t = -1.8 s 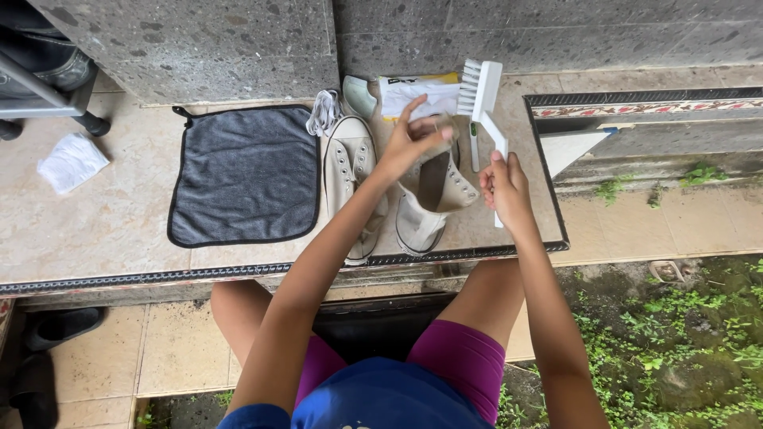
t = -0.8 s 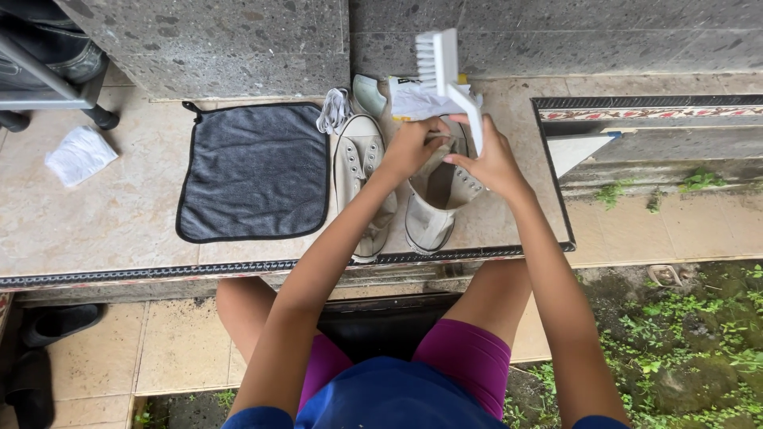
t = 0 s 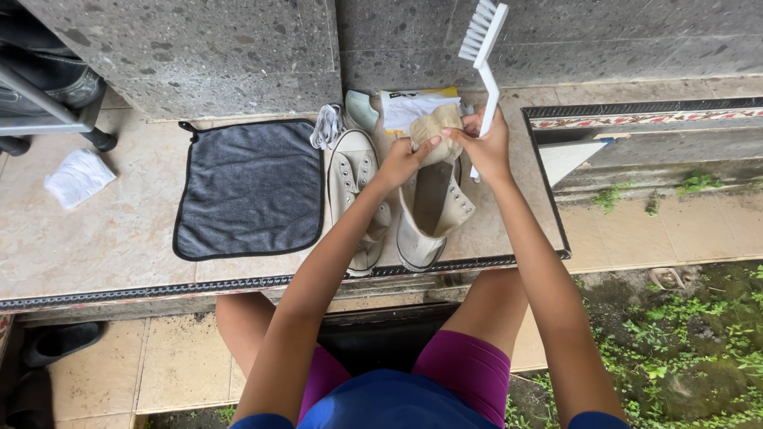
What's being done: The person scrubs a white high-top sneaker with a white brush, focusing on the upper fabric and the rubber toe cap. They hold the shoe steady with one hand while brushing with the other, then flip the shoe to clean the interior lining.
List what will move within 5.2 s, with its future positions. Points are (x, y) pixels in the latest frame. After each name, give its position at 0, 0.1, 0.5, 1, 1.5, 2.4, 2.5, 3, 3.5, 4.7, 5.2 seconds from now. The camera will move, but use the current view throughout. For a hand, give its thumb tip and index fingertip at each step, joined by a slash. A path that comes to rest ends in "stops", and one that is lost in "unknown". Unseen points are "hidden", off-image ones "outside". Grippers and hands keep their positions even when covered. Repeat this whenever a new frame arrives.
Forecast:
white scrub brush: (484, 67) (480, 67) (446, 137) (447, 137) (463, 120) (443, 144) (440, 148) (437, 144) (431, 121) (428, 125) (451, 163)
left hand: (443, 128)/(426, 155) (434, 132)/(417, 159) (419, 132)/(421, 137) (410, 131)/(416, 138) (411, 131)/(418, 137) (410, 128)/(417, 129) (407, 130)/(417, 133) (413, 132)/(420, 121) (412, 139)/(419, 124) (405, 118)/(421, 116) (385, 119)/(399, 112)
right hand: (443, 128)/(475, 119) (451, 122)/(477, 117) (466, 167)/(475, 182) (464, 164)/(477, 172) (471, 152)/(483, 160) (457, 174)/(469, 181) (455, 178)/(466, 182) (459, 180)/(449, 157) (450, 155)/(440, 134) (446, 158)/(437, 136) (469, 191)/(462, 172)

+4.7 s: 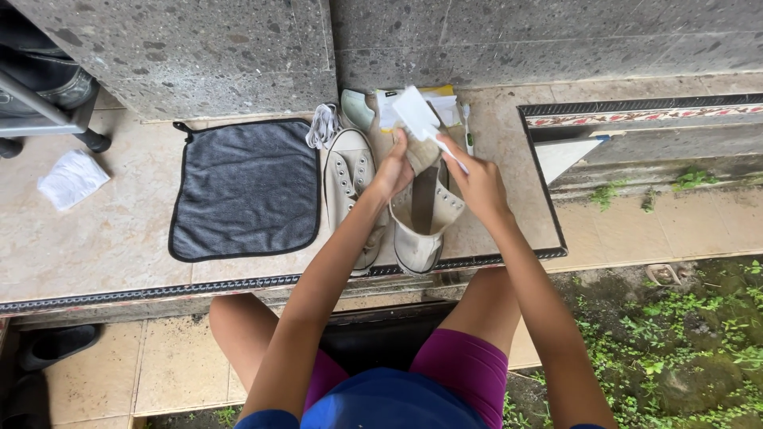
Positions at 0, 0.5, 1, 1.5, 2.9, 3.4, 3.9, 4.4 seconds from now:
white scrub brush: (429, 129) (452, 165) (431, 118) (448, 175) (436, 150) (428, 148) (454, 184) (441, 159)
left hand: (405, 121)/(421, 119) (385, 123)/(398, 115) (389, 118)/(407, 113) (384, 121)/(402, 117) (387, 122)/(411, 121) (383, 121)/(404, 118) (384, 122)/(404, 118) (387, 122)/(411, 120)
right hand: (448, 160)/(438, 140) (471, 193)/(463, 175) (451, 148)/(442, 127) (473, 209)/(460, 189) (461, 176)/(452, 162) (452, 173)/(440, 155) (479, 209)/(467, 191) (464, 180)/(456, 164)

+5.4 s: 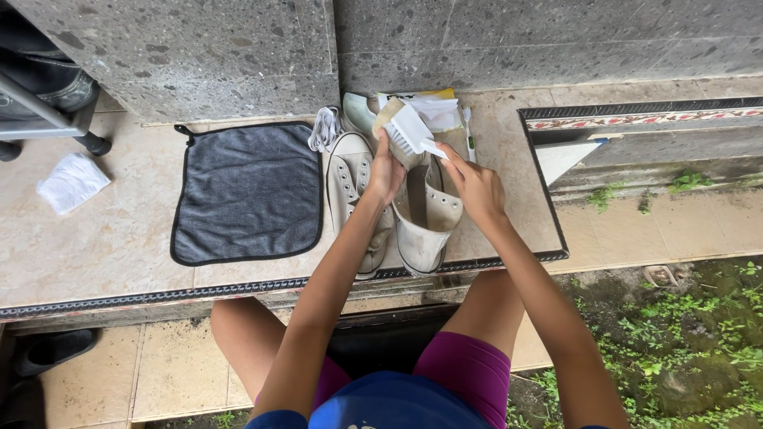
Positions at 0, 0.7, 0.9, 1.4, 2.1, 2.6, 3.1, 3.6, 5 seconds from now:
white scrub brush: (424, 142) (422, 151) (462, 127) (454, 134) (448, 127) (445, 121) (449, 129) (443, 123) (432, 157)
right hand: (444, 165)/(438, 146) (446, 176)/(438, 159) (476, 154)/(469, 137) (469, 162)/(462, 143) (463, 156)/(456, 137) (460, 151)/(453, 130) (462, 160)/(458, 141) (456, 153)/(450, 133) (454, 182)/(444, 169)

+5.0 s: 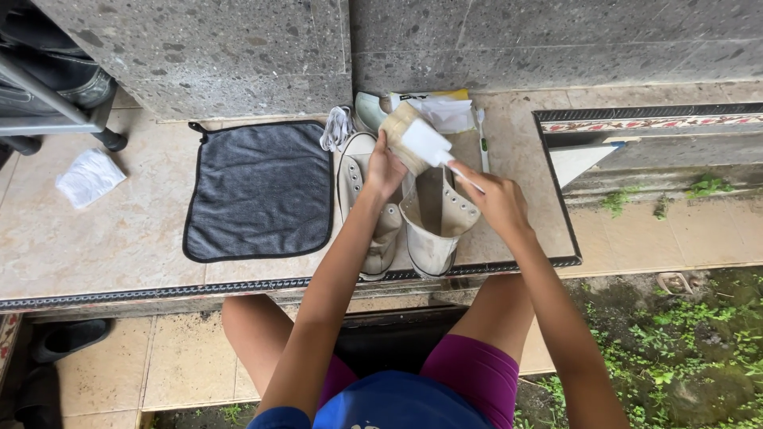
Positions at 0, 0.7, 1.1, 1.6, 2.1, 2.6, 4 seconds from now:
white scrub brush: (441, 156) (465, 165) (443, 181) (445, 164) (441, 171) (455, 152) (461, 131)
left hand: (385, 125)/(405, 124) (428, 145)/(429, 152) (417, 131)/(421, 148) (408, 140)/(414, 144) stops
right hand: (462, 181)/(452, 168) (492, 192)/(496, 175) (471, 194)/(471, 183) (474, 177)/(472, 163) (468, 183)/(463, 171) (482, 166)/(482, 155) (479, 153)/(489, 144)

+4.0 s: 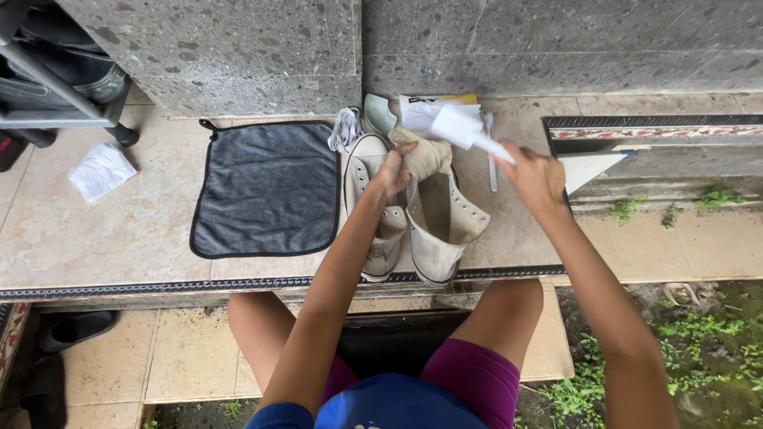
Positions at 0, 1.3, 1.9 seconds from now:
white scrub brush: (473, 136) (462, 156) (500, 124)
right hand: (492, 159)/(502, 150) (486, 172)/(495, 164) (514, 145)/(523, 139)

